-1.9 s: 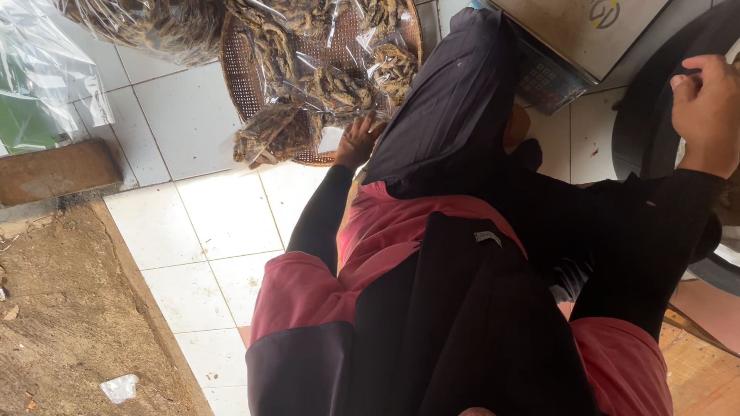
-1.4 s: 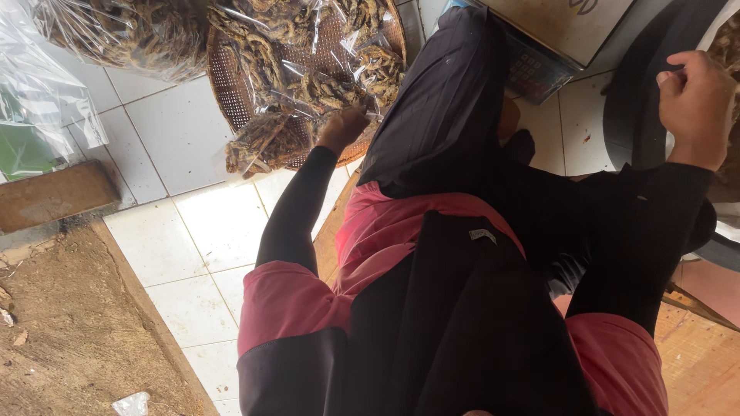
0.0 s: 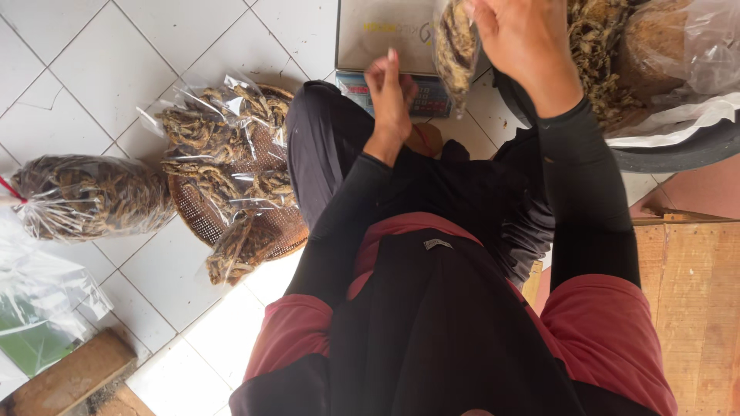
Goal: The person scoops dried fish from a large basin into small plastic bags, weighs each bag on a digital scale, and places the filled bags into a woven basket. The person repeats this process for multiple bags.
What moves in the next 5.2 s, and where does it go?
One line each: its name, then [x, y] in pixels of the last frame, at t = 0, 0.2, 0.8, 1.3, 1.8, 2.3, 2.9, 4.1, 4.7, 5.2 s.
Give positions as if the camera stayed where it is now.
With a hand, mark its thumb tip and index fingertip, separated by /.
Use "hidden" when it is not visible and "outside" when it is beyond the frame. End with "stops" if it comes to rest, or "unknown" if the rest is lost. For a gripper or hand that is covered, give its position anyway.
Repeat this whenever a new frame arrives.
clear plastic bag of dried fish: [456, 49] [470, 33] [438, 89] [448, 81] [419, 65] [423, 66] [425, 67] [450, 62] stops
piece of dried fish: hidden hidden hidden hidden hidden hidden [574, 52] [512, 54] [494, 69] [499, 76]
left hand: [392, 49]/[395, 58] [408, 85]/[443, 98] [402, 76]/[429, 71] [411, 72]/[439, 71] [380, 57]/[403, 49] [385, 54]/[406, 53] [384, 59]/[406, 54] [402, 63]/[434, 54] [411, 62]/[442, 57] [412, 63]/[441, 59]
right hand: [482, 17]/[491, 15] [473, 53]/[479, 56] [471, 137]/[473, 119] [488, 94]/[484, 68] [611, 21]/[610, 25] [526, 75]/[541, 55] [566, 56]/[572, 46] [525, 82]/[527, 68] [498, 87]/[494, 75] [498, 65]/[494, 55]

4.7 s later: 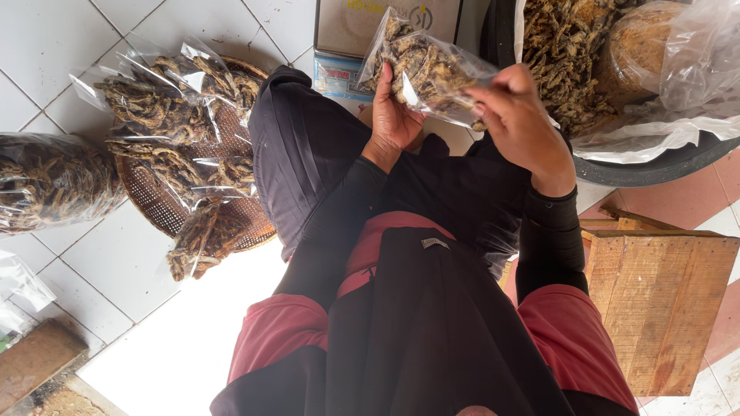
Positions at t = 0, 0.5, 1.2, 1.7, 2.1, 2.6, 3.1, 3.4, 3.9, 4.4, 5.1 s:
piece of dried fish: [472, 90] [476, 97] [491, 95] [488, 81] [488, 81] [484, 92] [483, 96] [472, 83] [463, 92] [463, 90] hidden
left hand: [384, 65]/[417, 60] [385, 65]/[417, 62] [380, 66]/[411, 59] [373, 69]/[404, 61] [388, 70]/[422, 69] [382, 67]/[418, 63] [390, 67]/[427, 69] [382, 68]/[419, 64] [388, 70]/[421, 69] [390, 71]/[427, 72] [390, 75]/[426, 74]
right hand: [474, 110]/[471, 96] [477, 85]/[473, 73] [489, 138]/[494, 127] [478, 130]/[481, 121] [486, 118]/[490, 111] [484, 119]/[489, 107] [483, 125]/[487, 122] [461, 123]/[464, 113] [457, 120]/[462, 105] [465, 112]/[472, 100] [467, 104]/[476, 99]

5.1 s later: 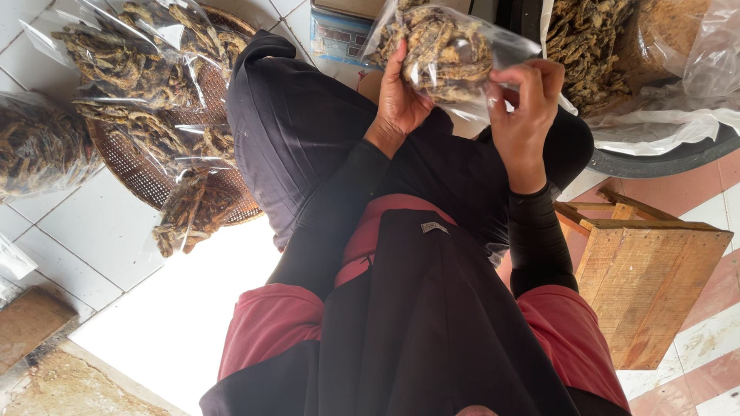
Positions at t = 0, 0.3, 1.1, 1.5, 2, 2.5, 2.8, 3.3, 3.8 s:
clear plastic bag of dried fish: [443, 53] [438, 51] [401, 41] [394, 40] [432, 43] [434, 37] [430, 37] [433, 37] [430, 42]
piece of dried fish: hidden hidden hidden hidden [651, 40] [502, 60] [492, 53] [488, 53] [475, 59]
left hand: [399, 44]/[438, 44] [393, 45]/[430, 42] [363, 26]/[394, 17] [355, 26]/[384, 19] [390, 36]/[424, 25] [389, 37]/[425, 24] [385, 35]/[424, 24] [384, 37]/[424, 26] [379, 37]/[416, 28]
right hand: [485, 85]/[497, 80] [482, 88]/[489, 77] [557, 47]/[547, 32] [557, 43]/[563, 33] [651, 49]/[671, 27] [511, 70]/[529, 47] [507, 60]/[504, 50] [514, 57]/[529, 57] [476, 76]/[494, 51]

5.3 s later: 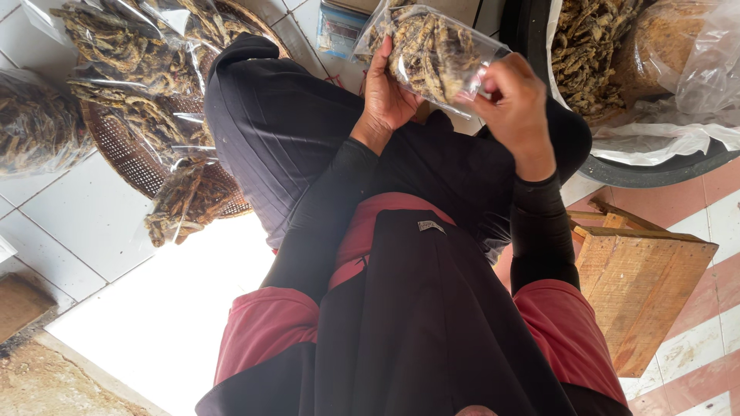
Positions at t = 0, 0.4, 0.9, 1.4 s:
clear plastic bag of dried fish: [428, 53] [415, 34] [414, 3] outside
left hand: [384, 38]/[421, 41] [378, 22]/[409, 26] [390, 5]/[389, 16] [424, 68]/[415, 70]
right hand: [457, 90]/[483, 77] [470, 52]/[474, 46] [471, 9]/[471, 12] [487, 15]/[490, 4]

